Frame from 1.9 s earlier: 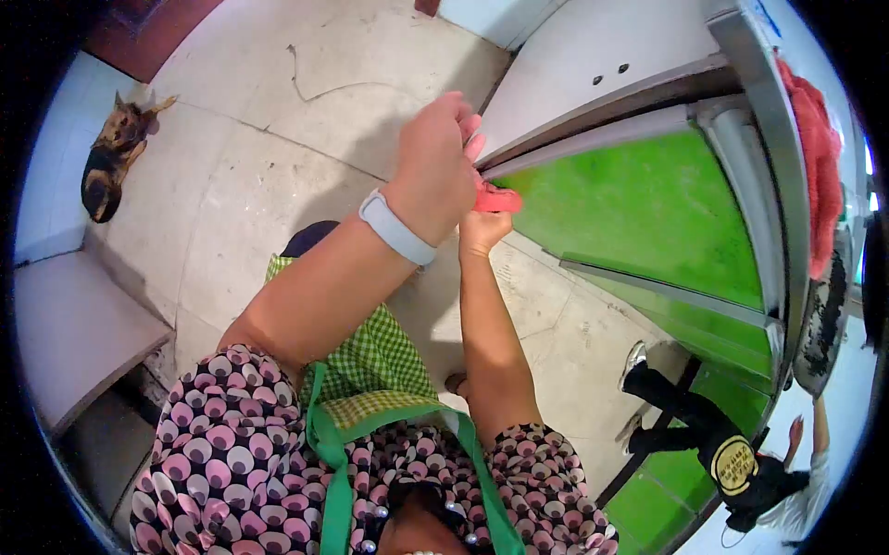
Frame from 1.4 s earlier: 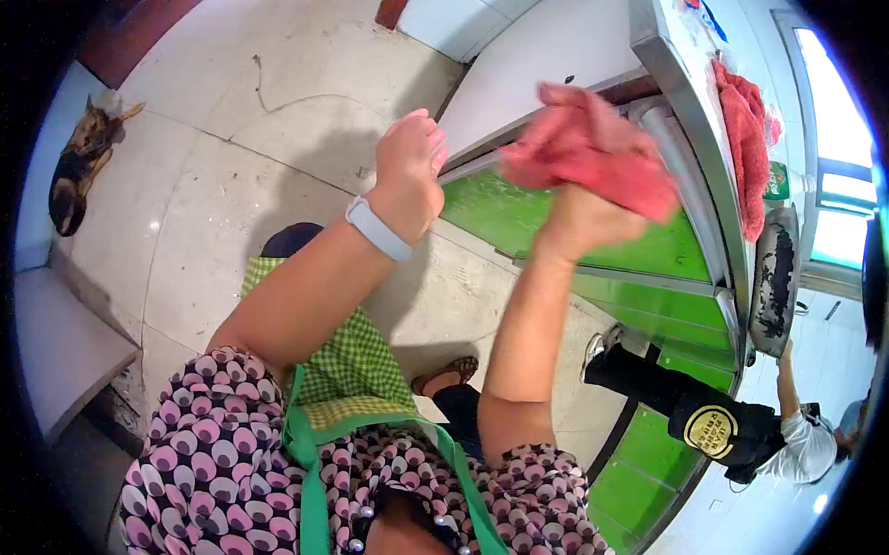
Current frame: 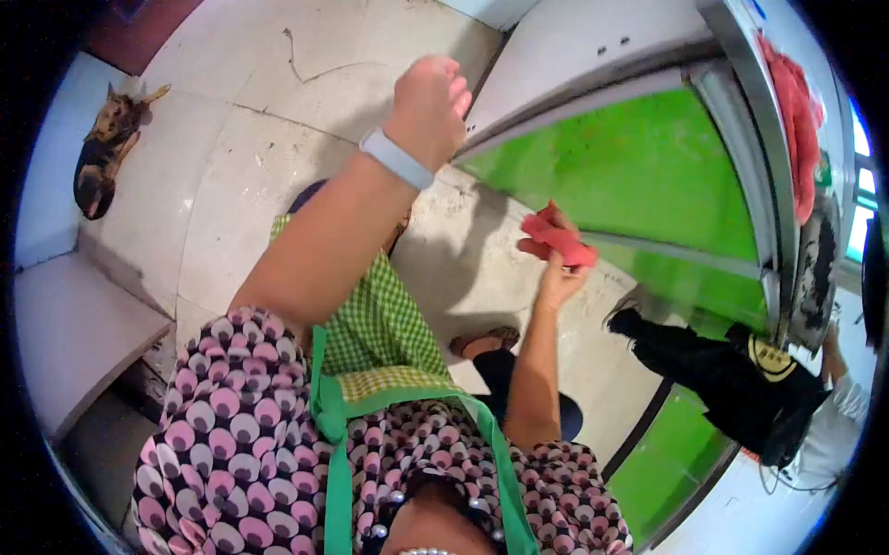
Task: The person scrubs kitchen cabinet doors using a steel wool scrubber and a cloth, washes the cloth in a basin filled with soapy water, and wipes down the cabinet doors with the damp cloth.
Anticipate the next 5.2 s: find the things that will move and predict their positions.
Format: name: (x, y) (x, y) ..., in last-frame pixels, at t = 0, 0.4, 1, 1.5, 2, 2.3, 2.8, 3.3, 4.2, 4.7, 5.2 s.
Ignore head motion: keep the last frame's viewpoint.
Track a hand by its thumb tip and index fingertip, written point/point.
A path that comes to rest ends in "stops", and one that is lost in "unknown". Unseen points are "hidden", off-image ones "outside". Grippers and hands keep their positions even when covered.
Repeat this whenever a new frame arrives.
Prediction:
small red cleaning cloth: (557, 239) (568, 266) (505, 195) (532, 209) (475, 173) (571, 221) (492, 190) (566, 221) (598, 232) (678, 208) (668, 243)
left hand: (469, 72)/(465, 67) (486, 89)/(486, 94) (537, 106)/(532, 103) (534, 115)/(530, 110) (539, 127)/(541, 129) (539, 120)/(540, 121) (556, 133)/(558, 135) (530, 114)/(535, 121) (502, 99)/(509, 107) (505, 106)/(511, 113) (510, 105)/(517, 113)
right hand: (562, 245)/(584, 238) (589, 275)/(581, 253) (512, 191)/(508, 195) (555, 214)/(553, 212) (485, 165)/(491, 170) (584, 222)/(578, 216) (497, 181)/(498, 183) (555, 222)/(562, 216) (607, 226)/(608, 225) (659, 205)/(689, 226) (673, 234)/(676, 238)

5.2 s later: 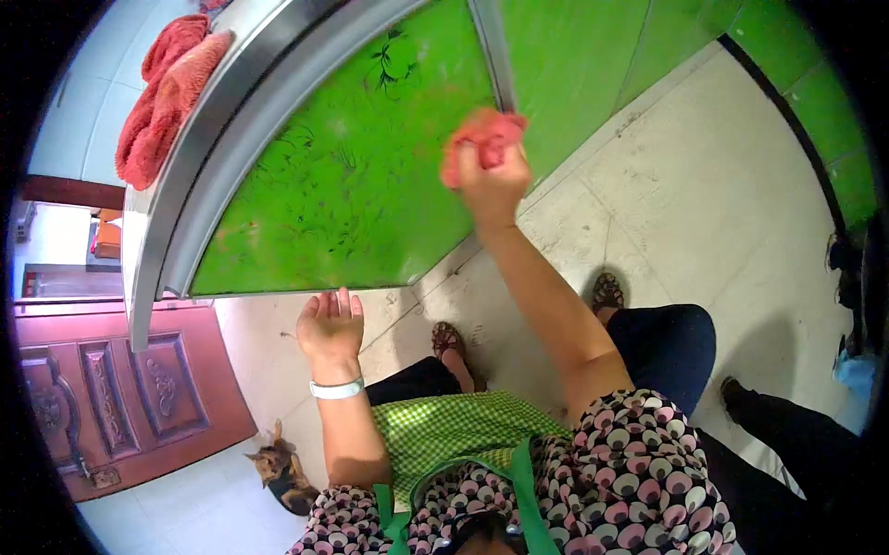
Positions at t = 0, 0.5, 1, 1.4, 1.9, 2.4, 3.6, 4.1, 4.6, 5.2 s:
small red cleaning cloth: (482, 144) (455, 163) outside (481, 105) (515, 162) (544, 202) (520, 184) (561, 198) (617, 59) outside
plain green cabinet door: (563, 76) (563, 76) (563, 76) (563, 76) (563, 76) (563, 76) (563, 76) (563, 76) (563, 76) (537, 70)
left hand: (313, 299)/(327, 284) (334, 276)/(358, 264) (370, 253)/(390, 237) (360, 269)/(378, 255) (355, 263)/(381, 248) (366, 246)/(390, 231) (359, 252)/(380, 237) (359, 253)/(376, 239) (370, 251)/(388, 242) (378, 243)/(392, 233)
right hand: (470, 138)/(480, 130) (448, 168)/(463, 143) outside (431, 101)/(465, 80) (482, 158)/(510, 144) (535, 193)/(537, 192) (534, 171)/(528, 170) (566, 188)/(562, 180) (595, 42)/(610, 32) outside

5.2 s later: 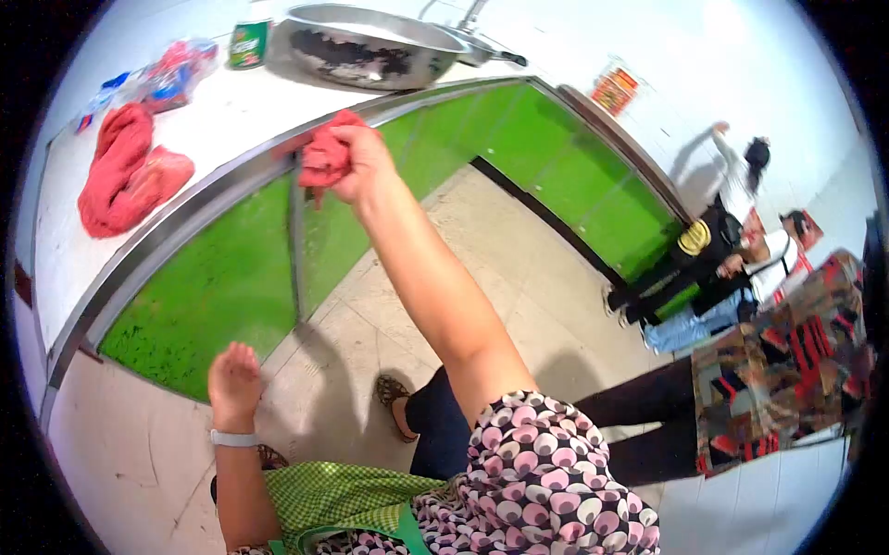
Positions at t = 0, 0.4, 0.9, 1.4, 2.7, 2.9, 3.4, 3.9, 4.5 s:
small red cleaning cloth: (328, 153) (352, 170) (487, 203) (514, 188) (226, 218) (130, 295) (310, 206) (324, 153) (453, 219)
plain green cabinet door: (338, 229) (363, 226) (436, 219) (411, 210) (333, 194) (333, 194) (333, 194) (320, 217) (410, 196)
left hand: (229, 346)/(237, 339) (222, 341)/(229, 333) (229, 334)/(233, 327) (235, 307)/(226, 280) (196, 330)/(198, 317) (200, 337)/(204, 320) (210, 330)/(212, 321) (222, 320)/(223, 310) (341, 294)/(333, 265)
right hand: (330, 126)/(340, 127) (352, 149)/(367, 144) (479, 193)/(471, 185) (502, 198)/(506, 166) (211, 245)/(210, 228) (127, 334)/(113, 305) (331, 212)/(321, 181) (347, 127)/(337, 117) (470, 186)/(447, 178)

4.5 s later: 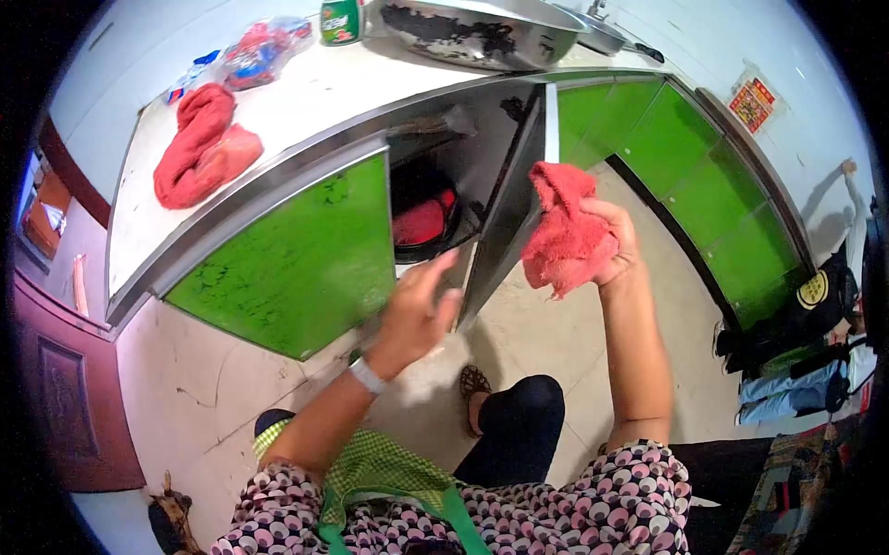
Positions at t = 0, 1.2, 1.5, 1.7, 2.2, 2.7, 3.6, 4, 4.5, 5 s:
small red cleaning cloth: (567, 230) (547, 96) (547, 87) (551, 133) (522, 179) (551, 100) (578, 259) (567, 256) (593, 250) (579, 237)
green cabinet door with dark floral pattern: (299, 264) (299, 264) (299, 264) (299, 264) (299, 264) (299, 264) (299, 264) (314, 270) (323, 276) (323, 306)
plain green cabinet door: (517, 201) (549, 201) (546, 201) (537, 215) (533, 175) (504, 186) (554, 199) (573, 204) (594, 225) (525, 215)
left hand: (433, 297)/(429, 265) (530, 255)/(518, 246) (526, 258)/(512, 252) (517, 258)/(504, 252) (475, 241)/(460, 234) (477, 242)/(465, 237) (523, 292)/(529, 272) (436, 190)/(443, 166) (429, 207)/(416, 202) (437, 362)/(452, 327)
right hand: (588, 194)/(564, 181) (575, 88)/(560, 87) (580, 85)/(570, 87) (552, 124)/(555, 121) (525, 183)/(533, 165) (568, 94)/(565, 83) (573, 200)/(574, 216) (572, 205)/(574, 221) (595, 201)/(603, 219) (587, 185)/(580, 196)

